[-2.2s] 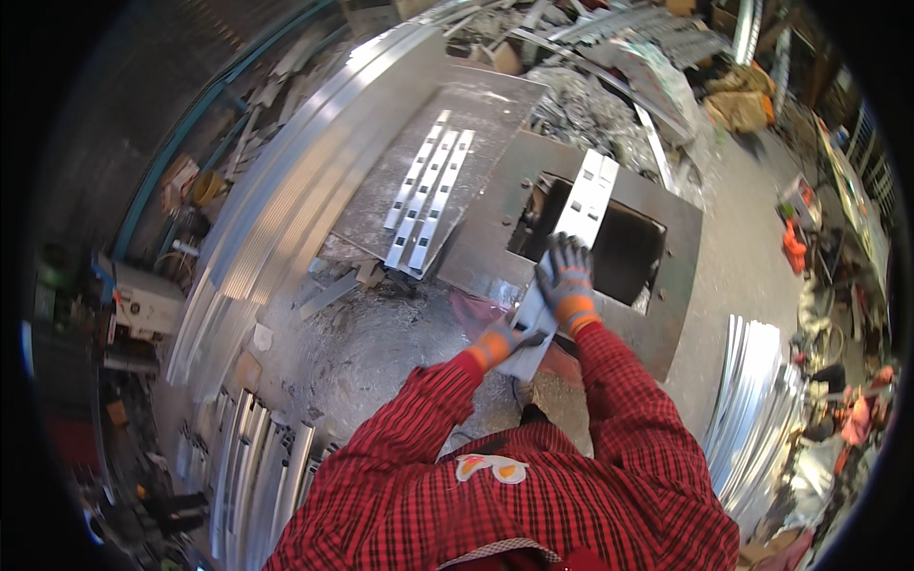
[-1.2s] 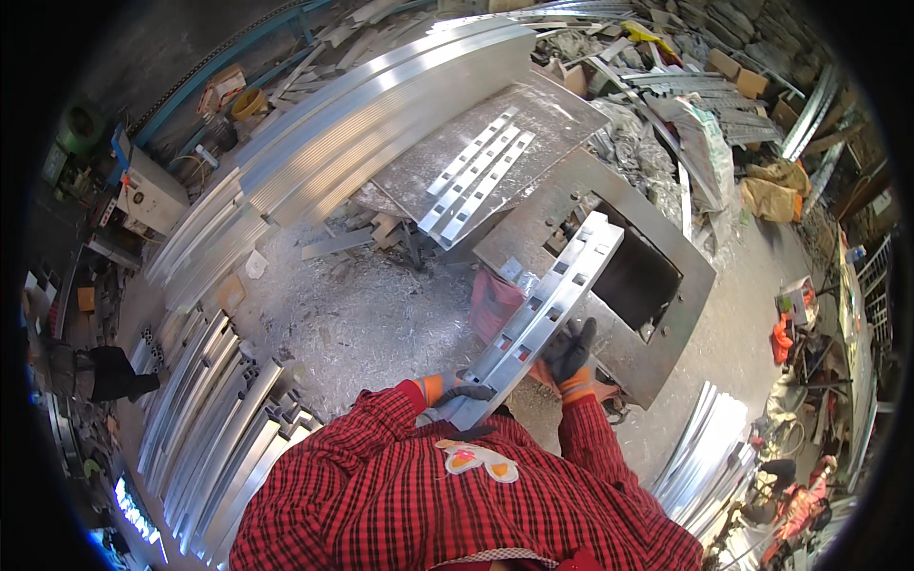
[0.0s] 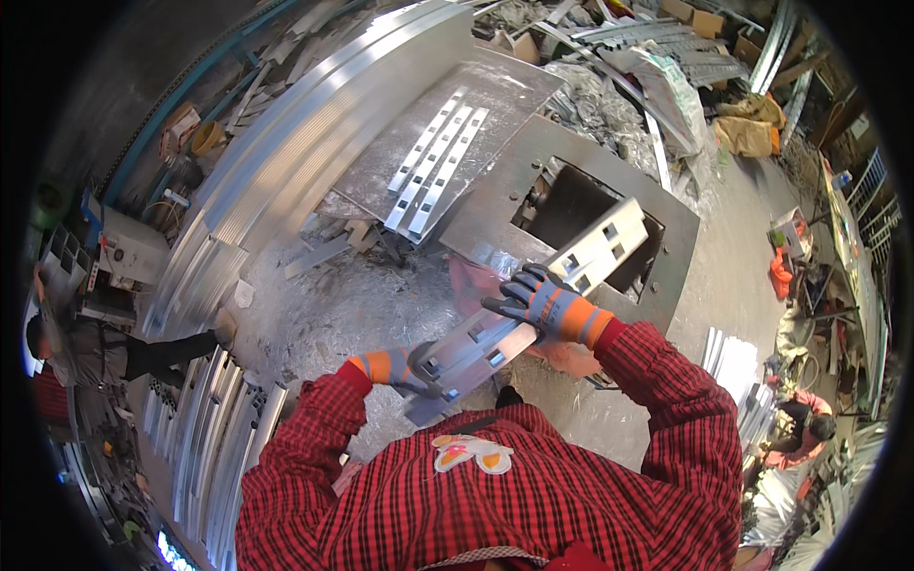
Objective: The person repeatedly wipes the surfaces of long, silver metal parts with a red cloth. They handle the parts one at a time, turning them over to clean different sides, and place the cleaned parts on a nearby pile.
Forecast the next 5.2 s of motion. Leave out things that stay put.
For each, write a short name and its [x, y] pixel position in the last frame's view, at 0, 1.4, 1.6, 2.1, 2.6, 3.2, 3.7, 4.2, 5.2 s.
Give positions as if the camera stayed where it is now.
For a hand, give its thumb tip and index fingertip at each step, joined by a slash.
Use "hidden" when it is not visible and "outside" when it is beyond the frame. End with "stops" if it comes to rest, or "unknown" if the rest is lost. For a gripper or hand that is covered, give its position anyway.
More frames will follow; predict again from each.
pair of silver metal bars with square holes: [526, 308] [542, 292] [565, 262] [566, 256] [569, 265] [576, 266] [553, 269] [570, 250] [578, 241]
left hand: [439, 391]/[449, 352] [487, 400]/[485, 385] [522, 350]/[514, 337] [525, 346]/[514, 333] [511, 362]/[520, 351] [530, 363]/[527, 352] [513, 372]/[509, 356] [536, 321]/[508, 304] [535, 286]/[529, 285]
right hand: [528, 332]/[486, 301] [484, 335]/[508, 302] [519, 280]/[546, 247] [522, 276]/[559, 252] [542, 285]/[575, 265] [531, 295]/[566, 278] [535, 306]/[557, 282] [558, 296]/[559, 288] [581, 272]/[588, 275]

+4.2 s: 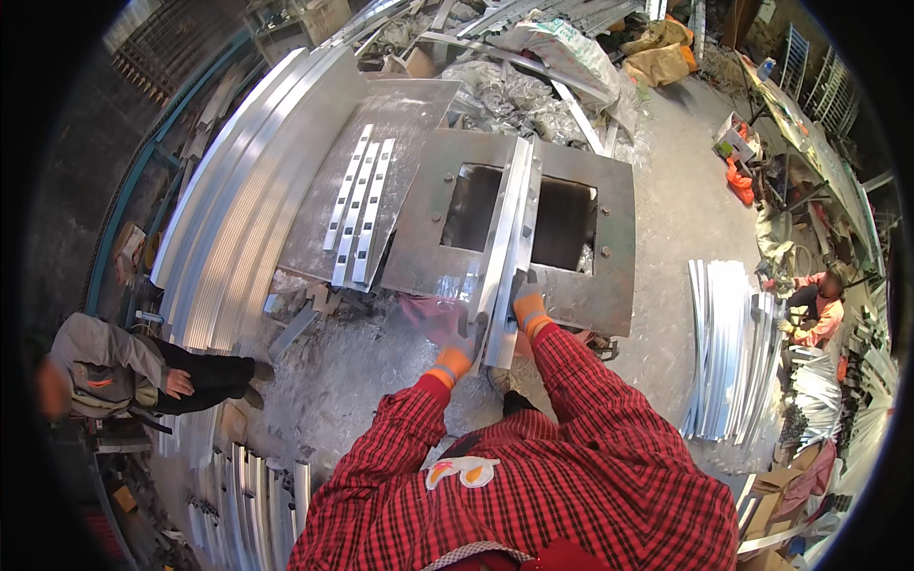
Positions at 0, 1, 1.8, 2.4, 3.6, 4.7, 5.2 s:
pair of silver metal bars with square holes: [507, 246] [512, 234] [522, 266] [510, 268] [499, 259] [496, 248] [483, 290]
left hand: [494, 327]/[465, 319] [485, 293]/[482, 293] [507, 345]/[502, 335] [495, 370]/[489, 358] [502, 385]/[481, 362] [498, 360]/[490, 342] [477, 399]/[469, 390]
right hand: [514, 293]/[513, 285] [525, 262]/[535, 263] [509, 310]/[535, 285] [489, 332]/[511, 311] [480, 335]/[498, 313] [475, 313]/[509, 293] [455, 310]/[467, 269]

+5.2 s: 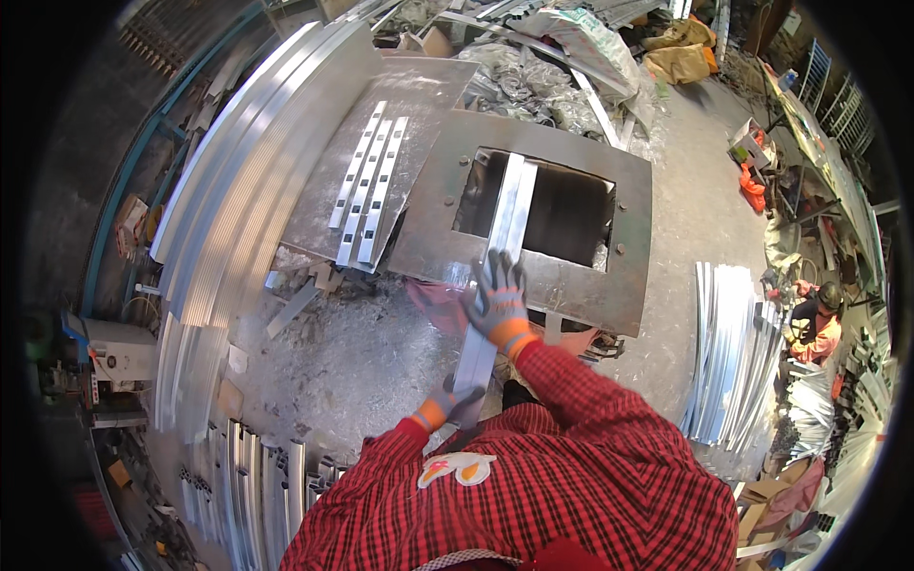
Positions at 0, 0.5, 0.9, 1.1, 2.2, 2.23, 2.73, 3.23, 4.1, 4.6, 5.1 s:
pair of silver metal bars with square holes: [494, 278] [500, 220] [516, 220] [498, 270] [515, 236] [515, 236] [510, 288] [530, 211] [490, 266] [514, 246] [517, 252]
left hand: [480, 389]/[472, 378] [495, 304]/[482, 302] [499, 312]/[484, 305] [474, 378]/[468, 367] [487, 327]/[475, 321] [487, 320]/[473, 315] [478, 384]/[466, 376] [493, 294]/[493, 277] [477, 383]/[478, 368] [508, 379]/[488, 344] [497, 343]/[489, 336]
right hand: [464, 297]/[480, 256] [485, 209]/[496, 178] [487, 217]/[505, 185] [468, 288]/[487, 253] [507, 295]/[509, 281] [509, 290]/[509, 275] [503, 358]/[502, 337] [518, 264]/[517, 249] [499, 319]/[481, 322] [479, 324]/[498, 308] [524, 300]/[494, 297]

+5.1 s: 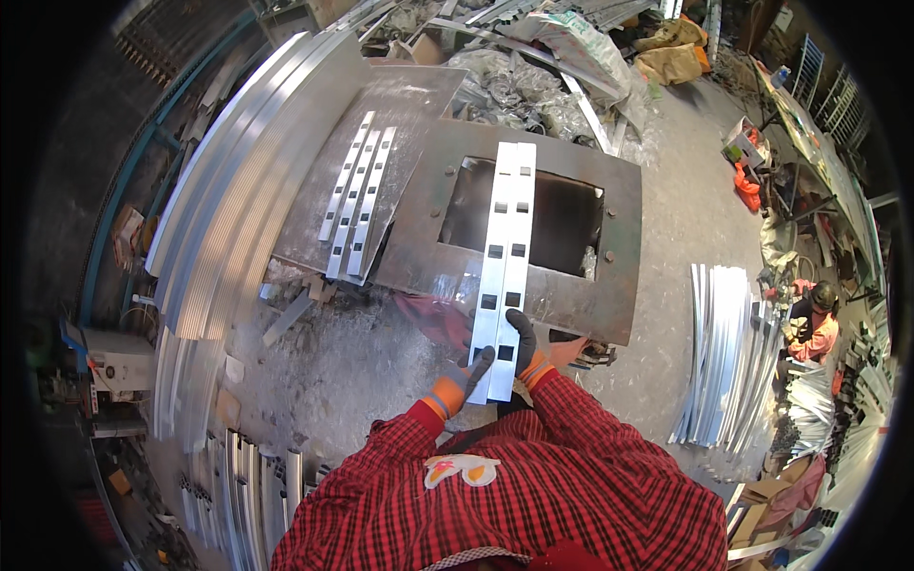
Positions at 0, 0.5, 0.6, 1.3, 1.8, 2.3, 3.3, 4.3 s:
pair of silver metal bars with square holes: [506, 263] [507, 241] [505, 267] [507, 216] [468, 323] [336, 344] [371, 203] [363, 194]
left hand: [486, 354]/[478, 347] [491, 322]/[479, 319] [478, 361]/[470, 360] [492, 287]/[483, 296] [442, 421]/[444, 417] [375, 426]/[378, 421] [352, 282]/[349, 282] [345, 255]/[330, 246]
right hand: [512, 312]/[483, 308] [507, 285]/[506, 281] [495, 331]/[498, 318] [510, 277]/[511, 249] [463, 389]/[463, 376] [355, 404]/[358, 387] [371, 254]/[384, 253] [367, 218]/[374, 217]

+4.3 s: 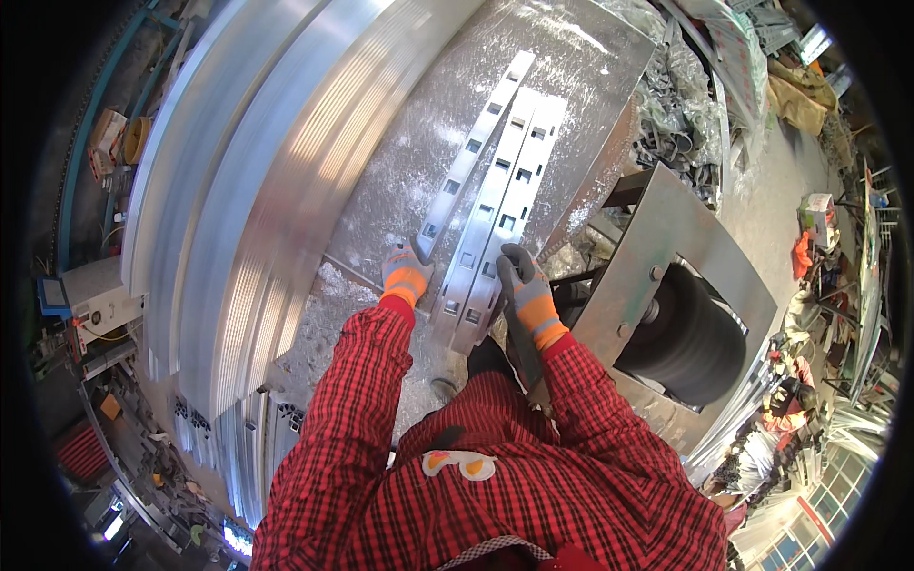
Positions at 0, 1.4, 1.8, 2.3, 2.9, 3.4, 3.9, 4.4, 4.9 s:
pair of silver metal bars with square holes: [498, 214] [509, 272] stops
single silver metal bar with square holes: [470, 154] [638, 438] [694, 369] [613, 463] [678, 363] [624, 442] [679, 358] [607, 455] [685, 352]
left hand: [433, 265]/[408, 240] [574, 475]/[569, 459] [642, 420]/[637, 385] [545, 477]/[541, 470] [622, 403]/[621, 382] [555, 464]/[544, 449] [621, 415]/[600, 390] [542, 491]/[527, 467] [643, 412]/[621, 382]
right hand: [502, 262]/[505, 252] [622, 419]/[628, 401] [660, 364]/[663, 346] [548, 467]/[553, 457] [648, 358]/[651, 345] [559, 461]/[559, 446] [649, 369]/[639, 359] [557, 462]/[549, 460] [654, 366]/[651, 349]

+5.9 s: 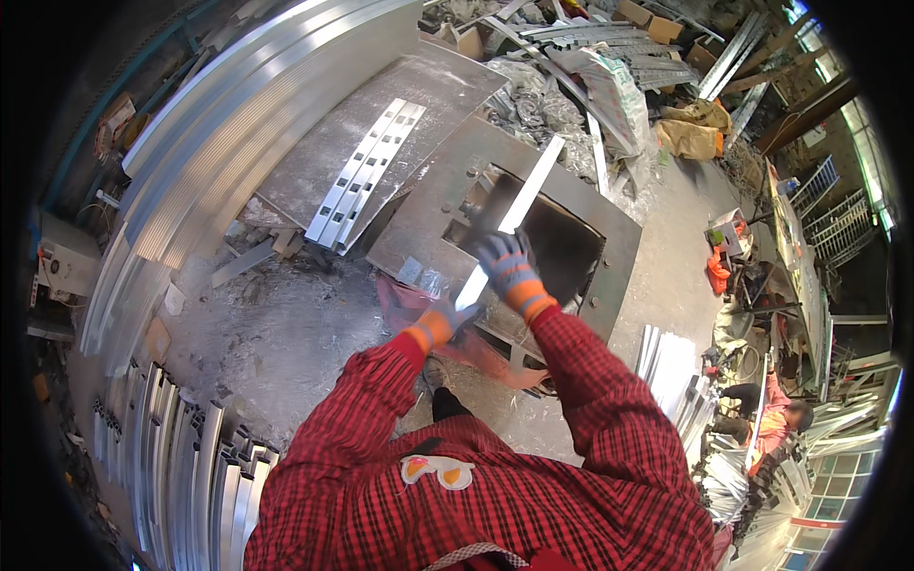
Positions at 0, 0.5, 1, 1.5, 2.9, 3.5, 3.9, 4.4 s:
single silver metal bar with square holes: [507, 227] [484, 289] [495, 264] [485, 275] [471, 296] [494, 251] [457, 311] [418, 314]
left hand: [481, 312]/[467, 304] [437, 395]/[421, 374] [448, 358]/[434, 345] [438, 382]/[419, 365] [421, 414]/[428, 396] [453, 344]/[442, 329] [407, 420]/[392, 406] [415, 436]/[406, 389]
right hand: [486, 272]/[476, 252] [447, 349]/[437, 338] [464, 314]/[456, 281] [450, 300]/[464, 300] [436, 349]/[429, 348] [452, 283]/[472, 278] [413, 360]/[419, 350] [391, 324]/[387, 276]

